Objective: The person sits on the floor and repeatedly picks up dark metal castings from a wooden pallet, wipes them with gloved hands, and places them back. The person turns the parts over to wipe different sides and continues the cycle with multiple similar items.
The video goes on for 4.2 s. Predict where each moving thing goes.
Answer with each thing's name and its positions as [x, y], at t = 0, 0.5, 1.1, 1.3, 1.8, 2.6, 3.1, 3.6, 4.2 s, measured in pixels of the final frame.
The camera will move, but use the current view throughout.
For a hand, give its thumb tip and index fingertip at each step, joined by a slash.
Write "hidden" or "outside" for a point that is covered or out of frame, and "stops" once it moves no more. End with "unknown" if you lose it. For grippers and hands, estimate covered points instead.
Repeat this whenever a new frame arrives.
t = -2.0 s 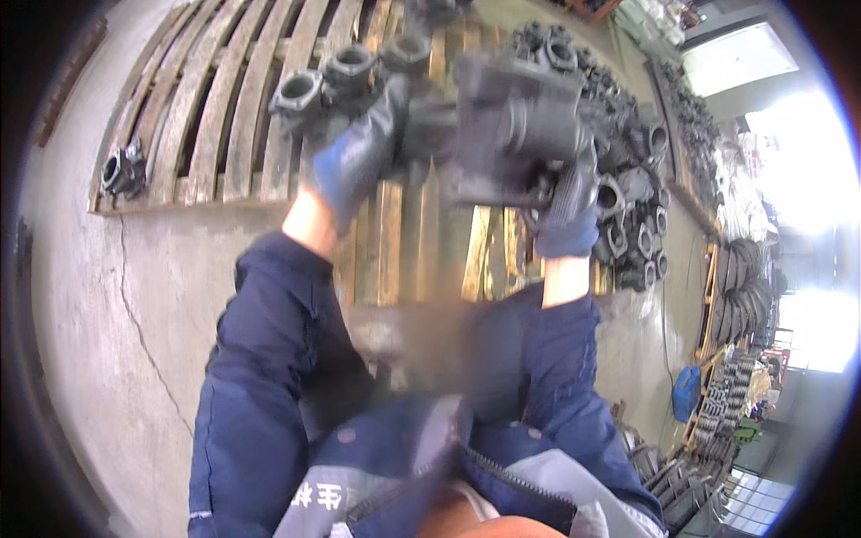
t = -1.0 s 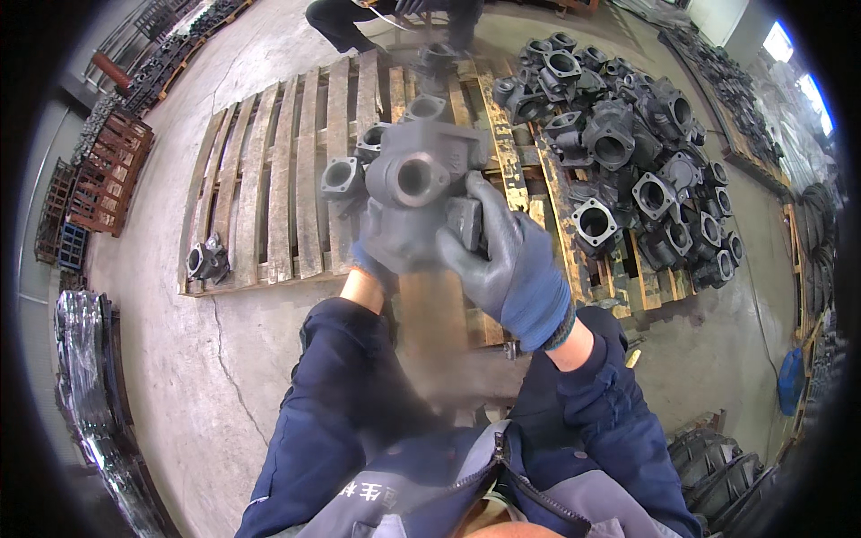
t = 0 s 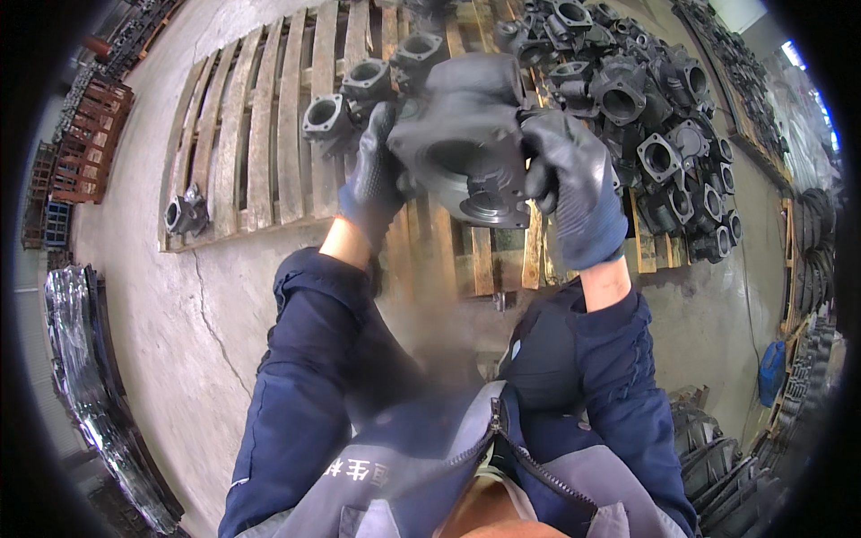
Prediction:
dark metal flanged casting: [464, 141] [480, 197] [455, 242] [454, 234] [465, 232] [446, 205] [343, 54] [312, 85] [309, 87]
left hand: [366, 118]/[401, 112] [421, 142]/[430, 171] [449, 197]/[448, 202] [454, 214]/[449, 213] [491, 244]/[468, 222] [453, 213]/[444, 213] [411, 166]/[412, 165] [419, 174]/[420, 171] [434, 166]/[435, 161]
right hand: [541, 132]/[522, 135] [531, 169]/[535, 175] [499, 222]/[494, 227] [490, 216]/[485, 223] [522, 244]/[526, 241] [454, 182]/[445, 188] [348, 45]/[340, 35] [326, 65]/[323, 62] [552, 229]/[556, 230]

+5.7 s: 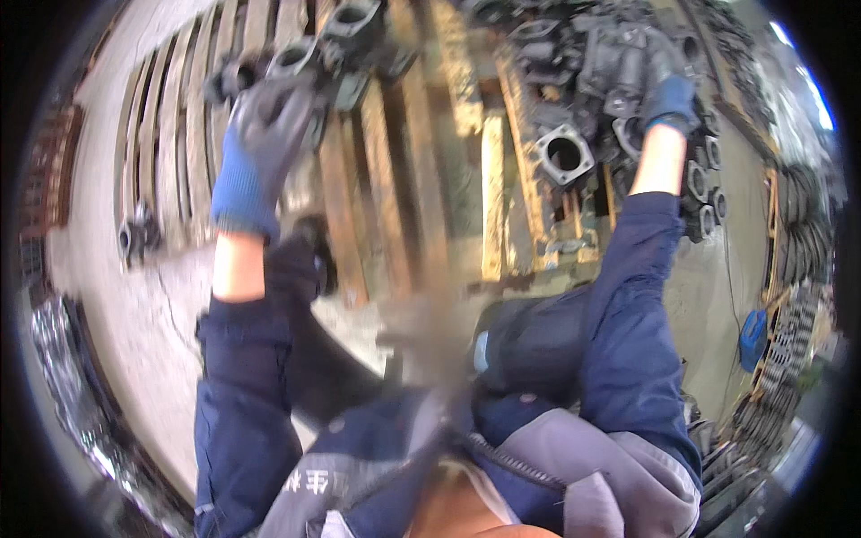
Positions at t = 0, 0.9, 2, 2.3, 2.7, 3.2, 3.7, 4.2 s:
dark metal flanged casting: [616, 65] [407, 223] [421, 223] [413, 221] [415, 206] [455, 113] [453, 135] [449, 162]
left hand: [300, 93]/[309, 79] [313, 158]/[311, 144] [363, 220]/[352, 222] [374, 233]/[371, 243] [371, 205]/[376, 219] [362, 121]/[383, 113] [364, 119]/[384, 138] [379, 157]/[371, 165]
right hand: [608, 54]/[598, 42] [420, 269]/[415, 265] [465, 241]/[466, 231] [451, 242]/[448, 228] [448, 213]/[451, 208] [542, 121]/[551, 119] [531, 134]/[533, 140] [483, 137]/[491, 146]

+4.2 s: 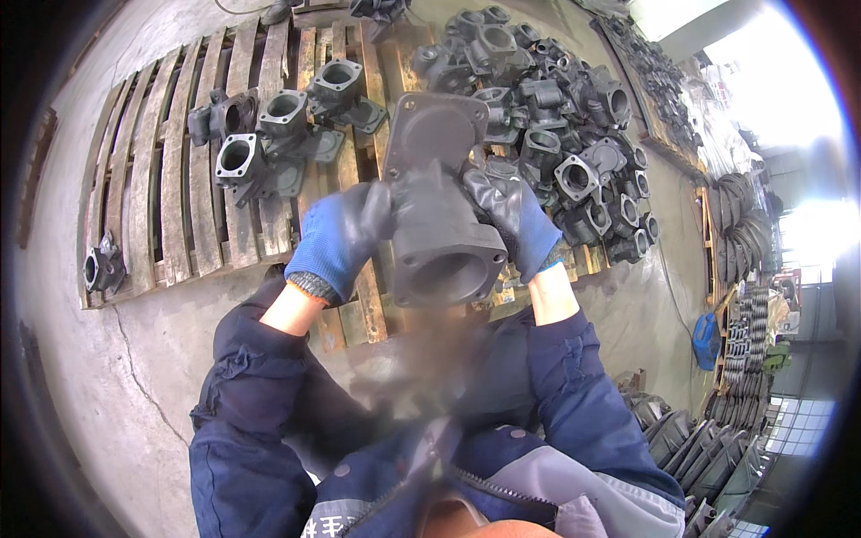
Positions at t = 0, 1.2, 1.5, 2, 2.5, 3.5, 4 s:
dark metal flanged casting: [441, 204] [456, 188] [466, 184] [454, 179] [455, 189] [457, 163] [459, 173]
left hand: [396, 195]/[377, 205] [397, 183]/[401, 211] [402, 202]/[402, 208] [382, 175]/[405, 187] [403, 182]/[415, 191] [374, 173]/[378, 158] [356, 149]/[403, 187]
right hand: [467, 184]/[468, 193] [524, 179]/[503, 174] [549, 174]/[524, 169] [539, 166]/[538, 175] [557, 173]/[550, 172] [519, 166]/[504, 162] [520, 181]/[532, 155]

